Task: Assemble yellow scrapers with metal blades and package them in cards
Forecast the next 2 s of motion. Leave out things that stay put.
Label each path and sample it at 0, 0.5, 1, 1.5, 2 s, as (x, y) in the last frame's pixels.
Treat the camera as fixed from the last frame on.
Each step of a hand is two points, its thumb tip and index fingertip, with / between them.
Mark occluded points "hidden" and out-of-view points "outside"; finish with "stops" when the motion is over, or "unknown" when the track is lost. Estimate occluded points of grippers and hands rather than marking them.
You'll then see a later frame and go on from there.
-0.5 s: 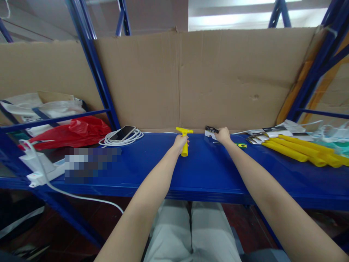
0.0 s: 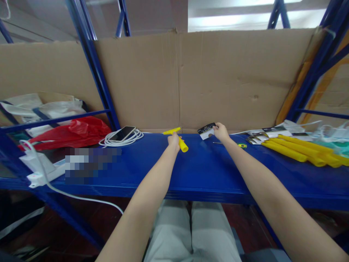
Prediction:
yellow T-shaped scraper: (178, 140) (172, 135) (177, 135) (188, 137) (197, 141)
black and white packaging card: (207, 131) (199, 130) (191, 133) stops
left hand: (175, 132)/(178, 132) (166, 132)/(167, 130) (173, 130)/(173, 129) (182, 130)/(183, 131) (186, 130)/(188, 134)
right hand: (213, 126)/(212, 127) (204, 124)/(205, 126) (196, 125)/(198, 128) (196, 129)/(196, 131) (199, 130)/(199, 129)

